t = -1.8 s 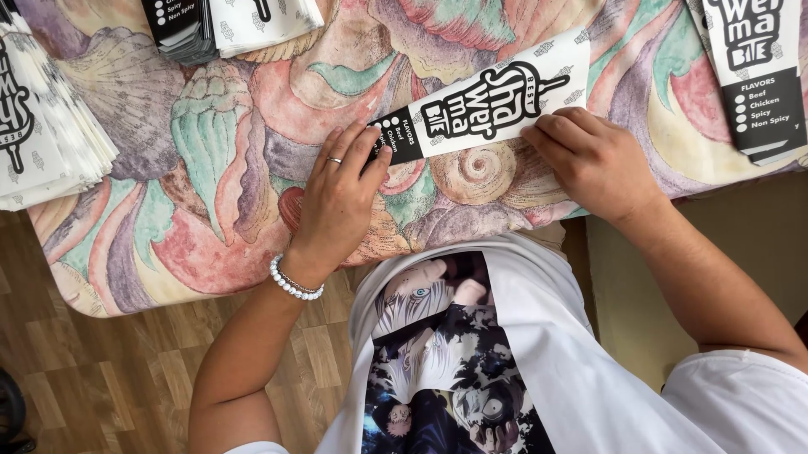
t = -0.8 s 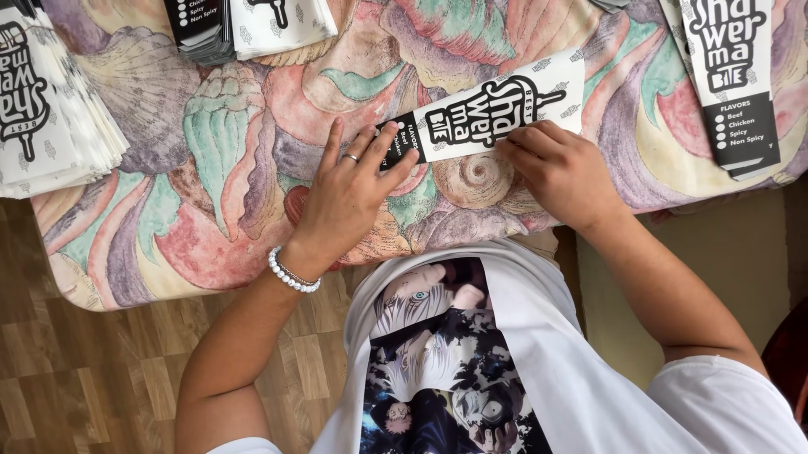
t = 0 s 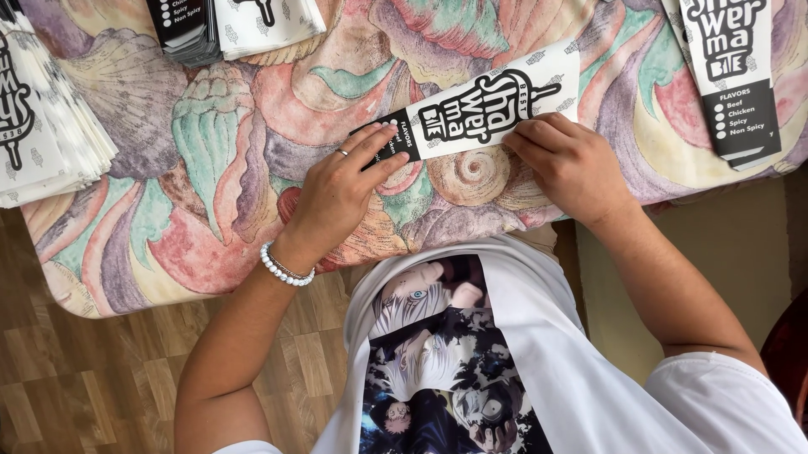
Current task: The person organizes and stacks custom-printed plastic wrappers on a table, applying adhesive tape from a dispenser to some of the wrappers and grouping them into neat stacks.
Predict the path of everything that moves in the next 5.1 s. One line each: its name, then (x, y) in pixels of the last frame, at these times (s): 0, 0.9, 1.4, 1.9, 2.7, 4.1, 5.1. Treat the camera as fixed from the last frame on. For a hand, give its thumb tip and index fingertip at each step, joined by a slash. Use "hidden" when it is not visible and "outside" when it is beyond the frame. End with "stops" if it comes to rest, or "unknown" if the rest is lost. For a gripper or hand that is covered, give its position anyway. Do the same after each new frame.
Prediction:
folded printed shawarma wrapper: (473, 111) (476, 106) (473, 111) (464, 111) (472, 103) (706, 32) hidden
stack of folded shawarma wrappers: (731, 63) (731, 63) (731, 63) (731, 63) (731, 63) (731, 63) outside
left hand: (379, 170)/(405, 157) (384, 164)/(401, 159) (375, 170)/(407, 150) (380, 170)/(417, 150) (376, 174)/(389, 151) (622, 95)/(611, 74) (764, 32)/outside
right hand: (522, 138)/(514, 141) (415, 124)/(403, 118) (557, 32)/(551, 64) (518, 151)/(509, 147) (423, 128)/(403, 120) (736, 2)/(790, 5) outside

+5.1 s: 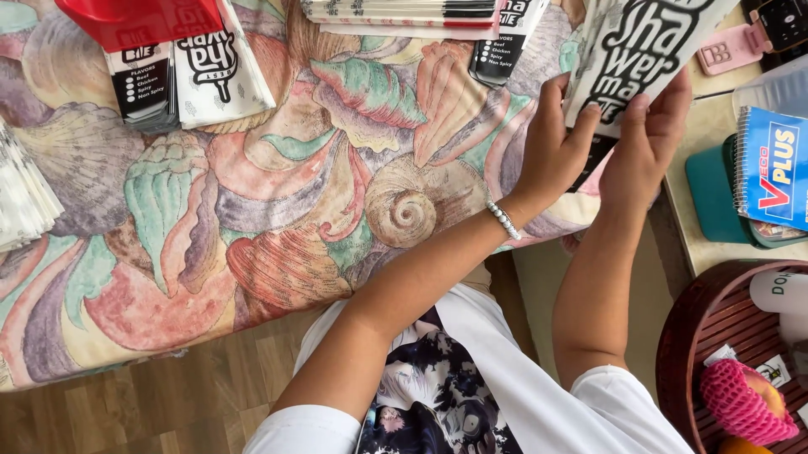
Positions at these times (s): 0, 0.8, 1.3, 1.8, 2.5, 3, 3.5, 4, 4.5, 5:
stack of folded shawarma wrappers: (631, 66) (651, 102) (639, 141) (627, 137) (618, 150) (613, 133) (618, 140) stops
left hand: (593, 107)/(583, 81) (574, 149)/(583, 133) (554, 174)/(579, 103) (565, 122)/(639, 65) (575, 94)/(586, 99) (587, 116)/(599, 112) outside outside outside outside
right hand: (645, 94)/(675, 55) (623, 148)/(641, 124) (674, 155)/(729, 138) (667, 180)/(669, 180) (649, 187)/(737, 188) (596, 169)/(592, 151) (501, 11)/outside outside outside outside

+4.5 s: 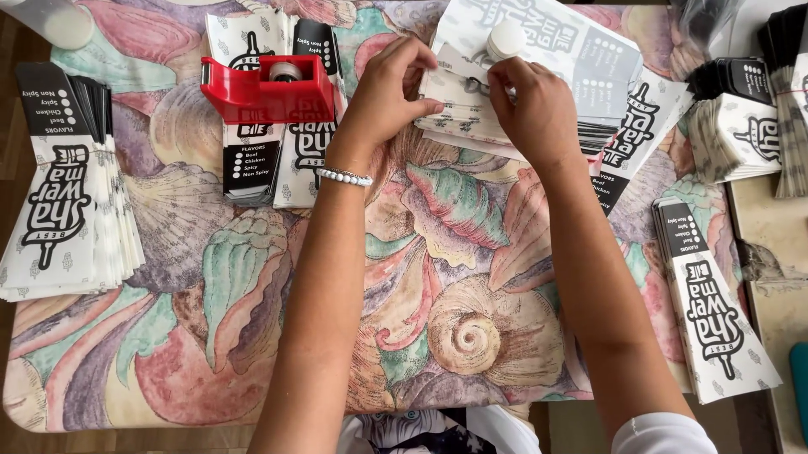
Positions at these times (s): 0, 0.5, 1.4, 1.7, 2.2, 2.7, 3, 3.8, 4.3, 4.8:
small white bottle: (506, 40) (506, 40) (506, 40) (506, 40) (506, 40) (506, 40) (506, 40) (506, 40) (506, 40) (570, 14)
left hand: (444, 109)/(431, 71) (444, 85)/(436, 85) (438, 82)/(435, 65) (436, 81)/(436, 68) (432, 103)/(434, 81) (442, 77)/(442, 75) (441, 74)/(445, 72) (442, 69)/(447, 71) (444, 78)/(450, 46) (479, 41)/(466, 36)
right hand: (492, 75)/(494, 77) (506, 73)/(492, 75) (471, 79)/(477, 84) (475, 74)/(480, 76) (474, 75)/(479, 78) (471, 79)/(474, 80) (466, 85)/(471, 82) (470, 84)/(468, 85) (474, 75)/(474, 76) (557, 12)/(587, 14)

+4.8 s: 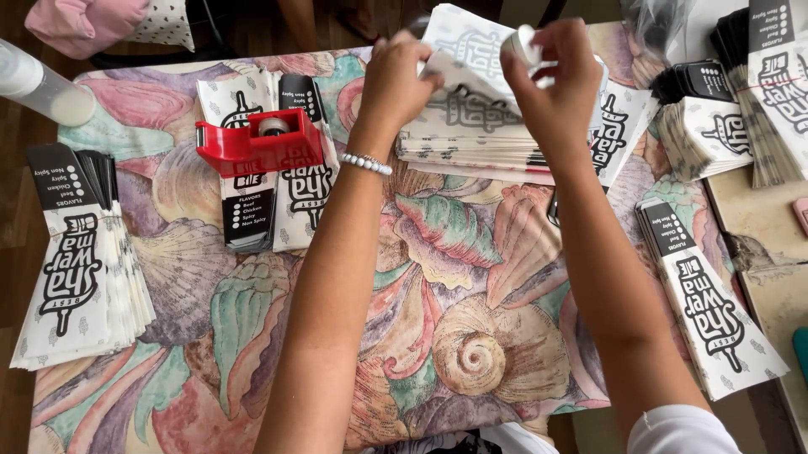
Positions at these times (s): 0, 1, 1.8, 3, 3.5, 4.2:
small white bottle: (521, 50) (473, 104) (473, 104) (473, 104) (473, 104) hidden
printed shawarma wrapper sheet: (486, 107) (466, 223) (460, 237) (438, 239) (453, 346) (452, 333)
left hand: (446, 78)/(434, 74) (381, 300)/(376, 278) (377, 250)/(387, 245) (379, 252)/(388, 251) (371, 297)/(356, 261) (380, 266)/(377, 270)
right hand: (509, 51)/(536, 50) (522, 215)/(531, 213) (521, 219)/(537, 183) (470, 203)/(472, 204) (442, 274)/(438, 270) (449, 269)/(446, 271)

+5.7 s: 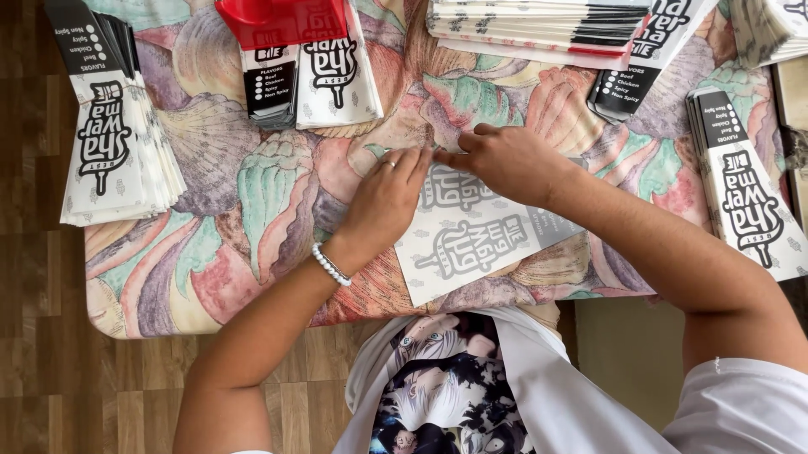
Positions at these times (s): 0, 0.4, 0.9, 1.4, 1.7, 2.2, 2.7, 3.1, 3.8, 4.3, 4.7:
left hand: (415, 175)/(431, 148) (421, 183)/(430, 151) (420, 186)/(433, 153) (418, 189)/(436, 152) (419, 185)/(448, 149) (418, 188)/(449, 151) (428, 184)/(465, 158) (428, 182)/(466, 158) (418, 181)/(445, 155) (426, 183)/(454, 159) (422, 184)/(452, 160)
right hand: (472, 160)/(448, 160) (545, 150)/(538, 157) (539, 160)/(523, 159) (546, 162)/(527, 159) (552, 158)/(538, 156) (553, 168)/(522, 160) (555, 166)/(519, 158) (557, 168)/(540, 164) (497, 182)/(486, 171) (544, 176)/(537, 173) (551, 181)/(551, 177)

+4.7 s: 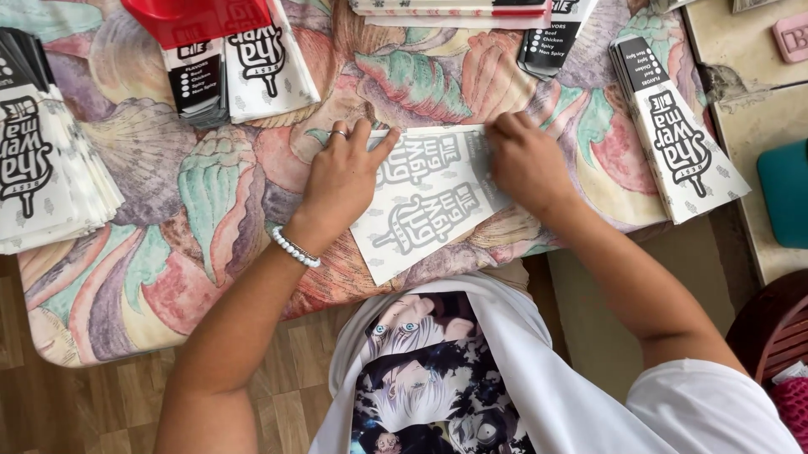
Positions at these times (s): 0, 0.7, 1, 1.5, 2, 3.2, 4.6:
printed shawarma wrapper sheet: (433, 195) (458, 170) (450, 116) (474, 144) (436, 146) (442, 168) (437, 165)
left hand: (367, 165)/(394, 137) (440, 135)/(433, 122) (402, 127)/(393, 122) (294, 150)/(309, 94) (346, 151)/(346, 142) (363, 215)/(371, 211) (367, 218)/(375, 213)
right hand: (492, 145)/(493, 142) (549, 131)/(619, 75) (494, 124)/(506, 75) (479, 99)/(493, 98) (413, 112)/(418, 104) (412, 210)/(408, 206) (456, 190)/(457, 191)

